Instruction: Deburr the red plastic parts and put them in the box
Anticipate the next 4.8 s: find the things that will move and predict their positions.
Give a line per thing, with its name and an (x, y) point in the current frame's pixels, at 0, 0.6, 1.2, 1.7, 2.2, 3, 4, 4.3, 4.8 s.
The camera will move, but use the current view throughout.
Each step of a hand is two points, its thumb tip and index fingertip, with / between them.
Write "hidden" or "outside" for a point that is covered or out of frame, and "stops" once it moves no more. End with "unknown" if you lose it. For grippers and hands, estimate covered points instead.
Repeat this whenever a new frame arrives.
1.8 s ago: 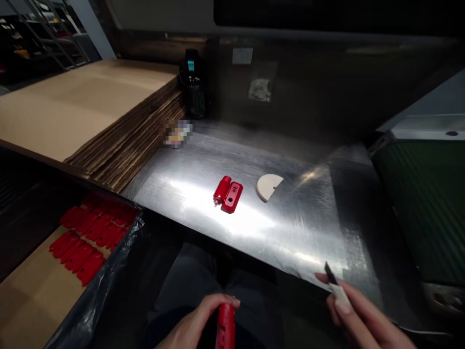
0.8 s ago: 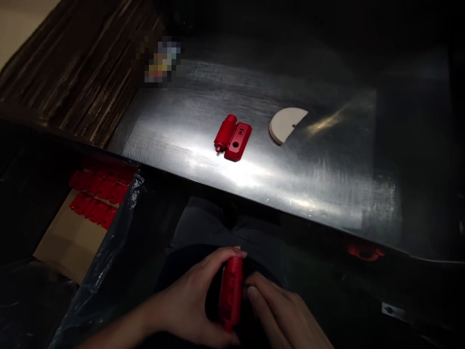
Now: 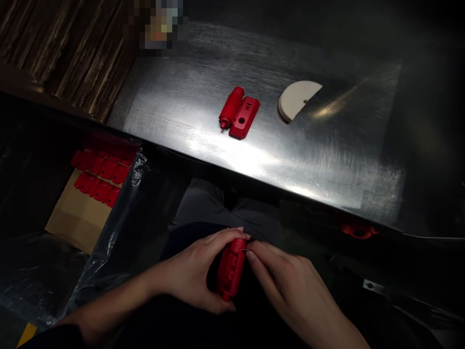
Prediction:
red plastic part: (231, 269) (231, 276) (231, 279) (233, 276) (224, 257) (228, 273) (232, 261) (233, 257) (234, 257)
utility knife: (246, 250) hidden hidden (249, 266) (275, 255) (270, 270) (269, 258) (266, 252) (267, 245)
left hand: (229, 317)/(246, 235) (230, 323)/(248, 245) (227, 320)/(249, 248) (227, 320)/(251, 246) (218, 301)/(235, 227) (223, 297)/(251, 240) (223, 273)/(249, 234) (219, 266)/(249, 233) (223, 270)/(250, 234)
right hand: (250, 254)/(247, 269) (249, 261)/(245, 276) (247, 263)/(243, 278) (250, 258)/(255, 284) (265, 235)/(259, 245) (244, 260)/(243, 263) (249, 246)/(245, 250) (251, 243)/(247, 250) (252, 236)/(249, 241)

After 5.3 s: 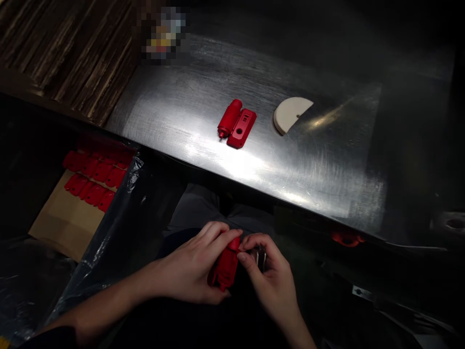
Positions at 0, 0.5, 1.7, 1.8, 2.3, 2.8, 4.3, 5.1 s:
red plastic part: (227, 265) (226, 263) (228, 245) (228, 244) (228, 247) (229, 253) (230, 240) (227, 250)
utility knife: (261, 259) (253, 256) (254, 239) (254, 238) (254, 242) (257, 246) (253, 233) (256, 244)
left hand: (224, 292)/(245, 235) (222, 293)/(243, 238) (230, 278)/(242, 221) (228, 274)/(241, 219) (228, 273)/(239, 220) (230, 280)/(241, 224) (230, 264)/(243, 214) (232, 279)/(243, 219)
right hand: (240, 248)/(242, 250) (241, 248)/(238, 253) (240, 231)/(238, 231) (240, 230)/(238, 230) (239, 233)/(238, 236) (242, 238)/(240, 240) (240, 225)/(237, 229) (239, 236)/(240, 239)

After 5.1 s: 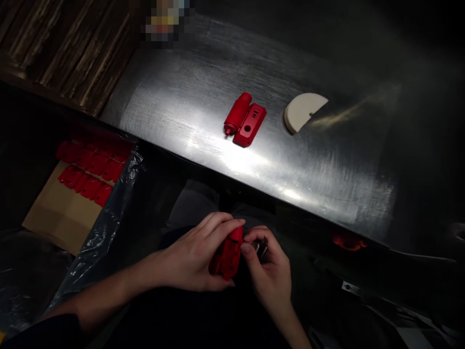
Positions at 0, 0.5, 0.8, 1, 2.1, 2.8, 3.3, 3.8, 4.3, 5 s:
red plastic part: (230, 254) (230, 271) (237, 276) (238, 281) (246, 292) (239, 259) (224, 226) (194, 231) (178, 214) (186, 206)
utility knife: (261, 249) (264, 270) (291, 263) (290, 284) hidden (294, 266) (358, 209) (359, 157) stops
beige half-round pad: (303, 111) (303, 111) (303, 111) (303, 111) (303, 111) (303, 111) (303, 111) (301, 113) (265, 197) (207, 217)
left hand: (234, 283)/(248, 223) (229, 283)/(249, 244) (231, 286)/(252, 252) (233, 292)/(258, 249) (238, 323)/(268, 252) (226, 299)/(239, 218) (217, 241)/(220, 199) (190, 249)/(197, 202) (190, 241)/(178, 194) (208, 228)/(180, 192)
right hand: (243, 240)/(244, 243) (247, 256)/(246, 265) (287, 253)/(274, 252) (283, 270)/(270, 279) (260, 269)/(263, 293) (296, 245)/(275, 249) (344, 210)/(340, 188) (306, 102)/(307, 97) (252, 214)/(256, 228) (215, 223)/(218, 233)

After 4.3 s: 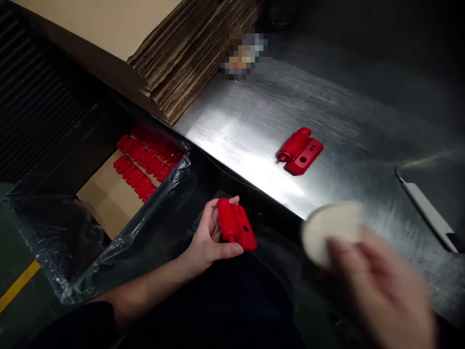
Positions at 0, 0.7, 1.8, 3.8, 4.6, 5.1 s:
red plastic part: (236, 224) (234, 218) (242, 192) (251, 136) stops
red plastic part: (299, 151) (299, 151) (299, 151) hidden hidden (271, 272)
beige half-round pad: (331, 231) (267, 236) (365, 194) stops
left hand: (245, 252)/(227, 204) (255, 244)/(227, 202) (244, 256)/(234, 191) unknown
right hand: (309, 244)/(306, 259) (270, 241)/(264, 252) (256, 188)/(246, 198) unknown

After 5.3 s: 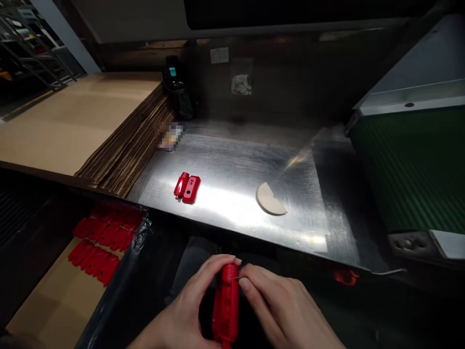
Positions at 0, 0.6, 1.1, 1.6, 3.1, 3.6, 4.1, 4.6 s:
red plastic part: (226, 303) (230, 304) (232, 308) (233, 310) (216, 259) (216, 260) (213, 258) (212, 254)
utility knife: (239, 278) (241, 278) (246, 286) (247, 290) (250, 281) (271, 251) (298, 187) (309, 204)
left hand: outside/(229, 260) outside/(231, 259) outside/(240, 264) outside/(243, 267) (206, 267)/(211, 238) (214, 276)/(207, 236) (212, 276)/(202, 234) (212, 274)/(203, 231)
right hand: (243, 277)/(244, 299) (247, 282)/(240, 288) (259, 290)/(248, 303) (253, 294)/(244, 301) (246, 281)/(236, 284) (275, 252)/(263, 240) (282, 200)/(287, 192) (268, 207)/(273, 217)

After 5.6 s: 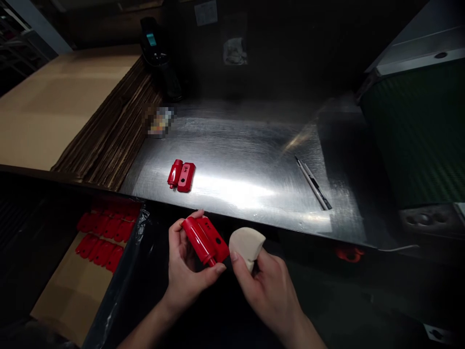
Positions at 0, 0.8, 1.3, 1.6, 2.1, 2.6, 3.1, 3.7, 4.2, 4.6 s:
beige half-round pad: (246, 246) (242, 249) (240, 246) (237, 247) (234, 248) (235, 249) (234, 250) (238, 247) stops
left hand: (222, 262)/(190, 222) (224, 259)/(192, 220) (221, 257)/(191, 220) (219, 258)/(190, 221) (216, 258)/(189, 221) (216, 260)/(190, 223) (216, 259)/(191, 222) (221, 256)/(196, 221) (222, 251)/(197, 219) (222, 250)/(198, 218)
right hand: (234, 251)/(241, 271) (231, 252)/(235, 271) (228, 251)/(232, 268) (226, 252)/(229, 269) (224, 254)/(228, 271) (222, 254)/(228, 273) (223, 256)/(227, 273) (226, 253)/(227, 267) (227, 249)/(228, 264) (227, 249)/(229, 263)

